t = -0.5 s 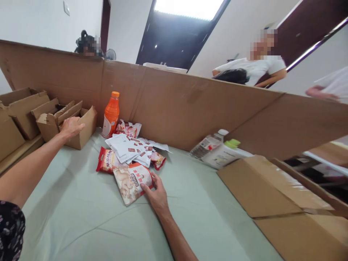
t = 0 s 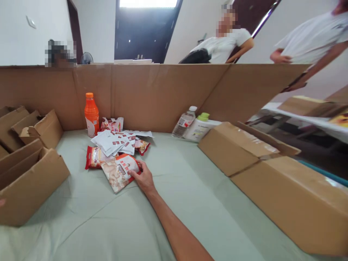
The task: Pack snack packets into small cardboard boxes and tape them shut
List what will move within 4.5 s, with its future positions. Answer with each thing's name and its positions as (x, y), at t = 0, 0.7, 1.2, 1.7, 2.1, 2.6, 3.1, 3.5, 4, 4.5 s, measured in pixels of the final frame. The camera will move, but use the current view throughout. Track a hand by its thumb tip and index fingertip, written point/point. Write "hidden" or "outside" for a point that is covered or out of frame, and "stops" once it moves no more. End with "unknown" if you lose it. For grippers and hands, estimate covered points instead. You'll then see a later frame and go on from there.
narrow cardboard box with torn flaps: (74, 154) (100, 210) (95, 205) (93, 204) (93, 205) (96, 208) (106, 212) (100, 211) (107, 210) (113, 216)
beige and orange Squirrels nut pouch: (121, 172) (134, 164) (135, 171) (149, 184) (151, 187) (157, 195) (123, 187) (85, 200) (95, 224) (91, 220)
right hand: (129, 170)/(134, 161) (139, 167)/(146, 161) (147, 170)/(150, 174) (153, 178)/(152, 170) (150, 186)/(148, 177) (162, 188)/(169, 193) (148, 185)/(146, 184) (112, 212)/(115, 222) (122, 206)/(130, 218) (120, 209)/(117, 219)

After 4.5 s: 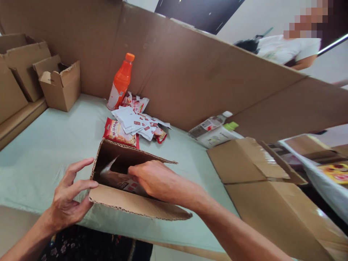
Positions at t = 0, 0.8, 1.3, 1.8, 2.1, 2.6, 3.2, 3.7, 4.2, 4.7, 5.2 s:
beige and orange Squirrels nut pouch: (121, 181) (113, 179) (131, 188) (128, 185) (132, 188) (135, 191) (132, 186) (133, 187) (133, 191) (136, 194) (135, 189)
white Super Meal pouch: (126, 119) (126, 119) (126, 119) (127, 116) (214, 92) (123, 177) (124, 181) stops
white Super Meal pouch: hidden hidden hidden hidden (138, 119) (138, 119) (131, 121) (149, 118) (153, 165) (122, 177) (122, 177)
white Super Meal pouch: hidden hidden hidden hidden hidden (161, 125) (161, 125) (161, 125) (161, 125) (161, 125) (144, 123)
left hand: (87, 185)/(98, 185) (94, 186)/(107, 173) (96, 188)/(108, 179) (101, 189)/(106, 182) (93, 187)/(107, 182) (89, 185)/(103, 172) (98, 188)/(112, 173) (98, 184)/(112, 177) (97, 187)/(109, 181) (97, 185)/(108, 180) (98, 191)/(107, 179)
right hand: (143, 179)/(141, 186) (129, 186)/(127, 193) (141, 125)/(139, 123) (130, 112)/(132, 113) (189, 122)/(192, 116) (146, 178)/(138, 185) (145, 132)/(136, 121) (160, 118)/(150, 113) (177, 177)/(166, 166) (175, 177)/(163, 174) (150, 134)/(143, 123)

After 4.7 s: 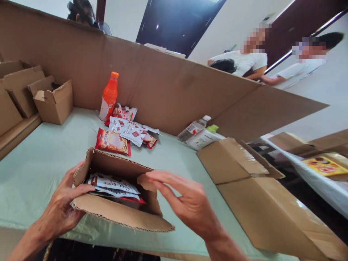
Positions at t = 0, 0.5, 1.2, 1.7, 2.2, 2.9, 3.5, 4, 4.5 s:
narrow cardboard box with torn flaps: (121, 191) (119, 174) (119, 187) (114, 190) (119, 185) (128, 181) (163, 179) (200, 187) (213, 152)
white Super Meal pouch: (133, 133) (133, 132) (121, 152) (107, 177) (119, 179) hidden hidden hidden hidden
left hand: (87, 193)/(97, 187) (87, 199)/(96, 186) (90, 194)/(99, 187) (83, 194)/(95, 187) (90, 191)/(96, 174) (92, 177)/(101, 176) (94, 174)/(101, 172) (144, 195)/(149, 177) (124, 202)/(132, 197)
right hand: (156, 179)/(146, 177) (140, 142)/(133, 132) unknown

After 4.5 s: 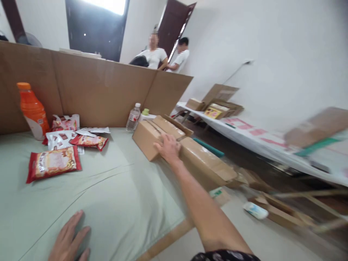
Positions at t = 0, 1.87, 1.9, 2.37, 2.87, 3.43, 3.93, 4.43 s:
narrow cardboard box with torn flaps: (152, 140) (144, 149) stops
small cardboard box with notched flaps: hidden (29, 231) (35, 233) (43, 230) (44, 230) (41, 226) (34, 232) (35, 234)
red and yellow snack packet: (54, 163) (54, 163) (54, 163) (56, 166) (51, 169) (62, 135) (21, 231) (10, 249)
left hand: (81, 244)/(89, 230) outside outside outside outside outside outside outside
right hand: (158, 143)/(161, 136) (80, 196)/(74, 189) (80, 196)/(73, 190) (70, 168)/(71, 169) (61, 172)/(66, 169) (59, 170)/(74, 164) (55, 219)/(50, 230) (32, 238)/(34, 244)

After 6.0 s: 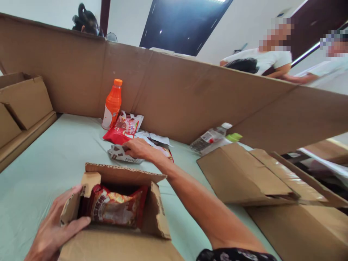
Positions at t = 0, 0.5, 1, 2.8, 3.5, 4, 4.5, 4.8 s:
small cardboard box with notched flaps: hidden (130, 211) (125, 224) (125, 247) outside (123, 258) (120, 242) (124, 233)
pair of white Super Meal pouches: (124, 154) (242, 146) (196, 202) (100, 199) (92, 202) (96, 208) (120, 222) (120, 222)
red and yellow snack packet: (117, 207) (117, 207) (134, 232) (111, 244) outside outside outside hidden
right hand: (129, 152)/(126, 152) (227, 152)/(230, 170) (202, 212)/(191, 215) (112, 206)/(109, 199) (107, 204)/(107, 209) (107, 200)/(100, 199) (160, 213)/(150, 210) (156, 200)/(150, 173)

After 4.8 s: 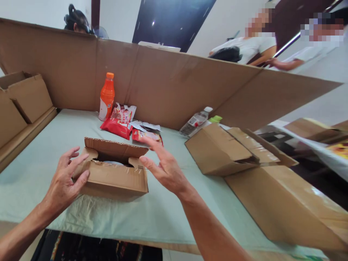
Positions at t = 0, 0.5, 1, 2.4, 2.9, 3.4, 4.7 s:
small cardboard box with notched flaps: (114, 171) (114, 170) (170, 181) (211, 168) stops
small open cardboard box: (11, 117) (11, 117) (11, 117) (11, 117) (59, 133) (116, 152) hidden
left hand: (85, 168)/(88, 155) (84, 172)/(90, 160) (121, 182)/(125, 163) (65, 160)/(66, 150) unknown
right hand: (138, 158)/(136, 143) (130, 197)/(122, 166) (166, 205)/(160, 176) unknown

